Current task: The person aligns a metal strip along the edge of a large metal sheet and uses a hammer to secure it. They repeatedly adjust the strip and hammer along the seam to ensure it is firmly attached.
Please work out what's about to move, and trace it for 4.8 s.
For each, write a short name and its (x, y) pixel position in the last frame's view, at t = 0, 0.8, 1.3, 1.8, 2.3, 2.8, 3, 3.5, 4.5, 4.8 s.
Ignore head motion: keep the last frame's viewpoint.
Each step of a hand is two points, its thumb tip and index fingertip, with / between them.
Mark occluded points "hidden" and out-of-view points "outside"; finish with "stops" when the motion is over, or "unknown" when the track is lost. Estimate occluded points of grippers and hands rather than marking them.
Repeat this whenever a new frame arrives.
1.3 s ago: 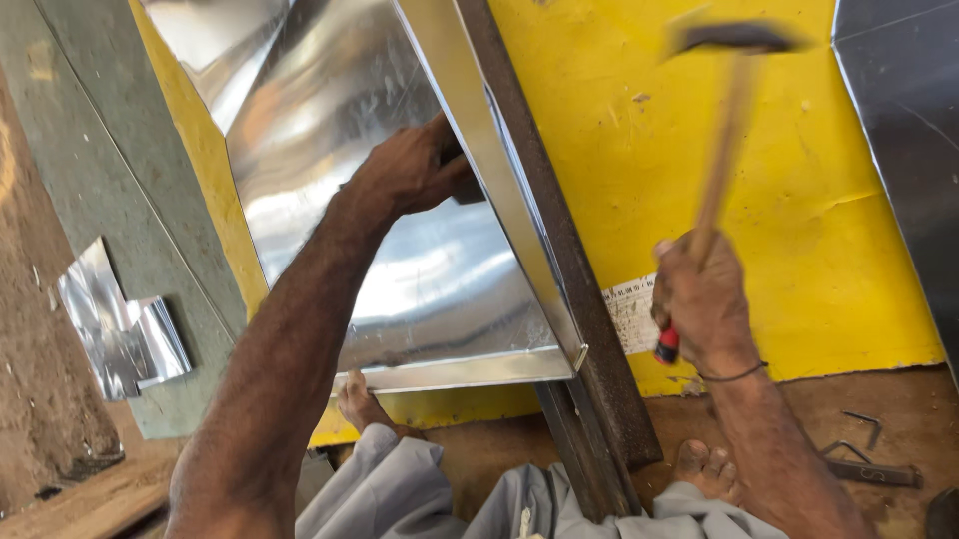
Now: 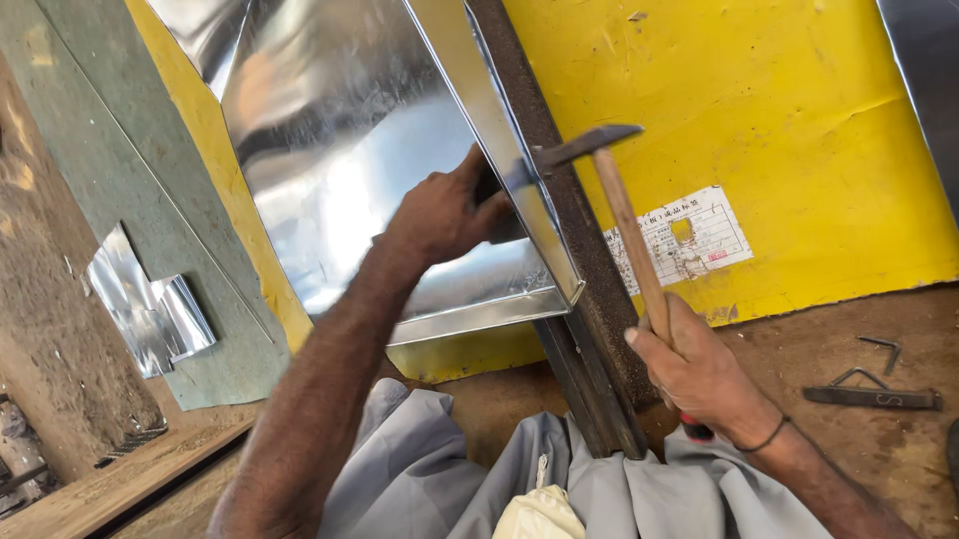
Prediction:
wooden-handled hammer: (637, 255) (683, 274) (850, 270) (828, 302) (658, 276) (773, 197) (787, 229) (641, 225) (789, 199) (672, 126)
dark metal block: (487, 214) (501, 267) (509, 262) (506, 256) (492, 237) (485, 220) (490, 218) (470, 193) (454, 156) (445, 147)
left hand: (509, 206)/(486, 140) (535, 261)/(506, 184) (536, 256)/(511, 185) (533, 241)/(509, 182) (513, 214)/(493, 163) (499, 189)/(484, 139) (508, 183)/(491, 137) (488, 151)/(471, 108) (463, 96)/(458, 85) (450, 84)/(444, 71)
right hand: (660, 311)/(676, 328) (677, 368)/(691, 371) (708, 372)/(724, 376) (711, 348)/(728, 355) (673, 328)/(696, 321) (700, 311)/(722, 320) (665, 320)/(688, 321) (655, 291)/(674, 293) (712, 194)/(715, 242) (662, 223)/(682, 232)

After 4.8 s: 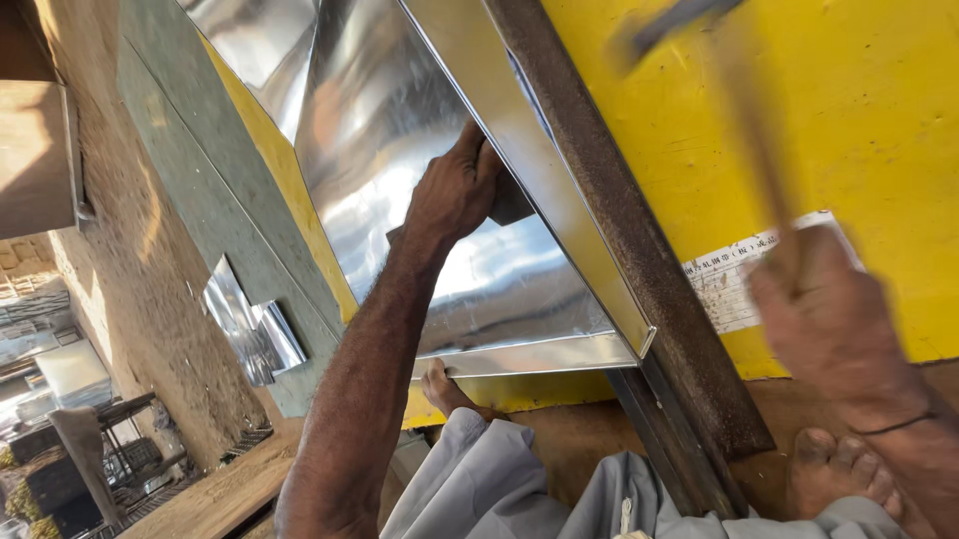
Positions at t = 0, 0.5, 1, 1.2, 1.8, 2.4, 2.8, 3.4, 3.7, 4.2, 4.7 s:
wooden-handled hammer: (761, 157) (896, 197) (898, 180) (678, 153) (885, 141) (811, 84) (870, 121) (681, 58) (756, 203) (762, 217) (762, 217)
dark metal block: (499, 195) (489, 172) (486, 149) (485, 148) (473, 134) (474, 126) (475, 114) (474, 110) (523, 213) (558, 300) (582, 336)
left hand: (500, 134)/(495, 114) (497, 112)/(487, 94) (495, 89)/(496, 102) (491, 85)/(486, 85) (478, 73)/(477, 78) (487, 69)/(480, 73) (483, 52)/(476, 68) (484, 46)/(469, 32) (529, 181)/(508, 121) (571, 284)/(544, 217) (600, 329)/(571, 250)
right hand: (752, 271)/(778, 279) (789, 236)/(815, 243) (783, 190)/(786, 234) (693, 234)/(724, 231) (782, 157)/(792, 176) (700, 177)/(724, 172) (725, 132)/(730, 161) (669, 169)/(689, 162) (731, 295)/(766, 252) (612, 359)/(619, 291) (728, 322)/(742, 274)

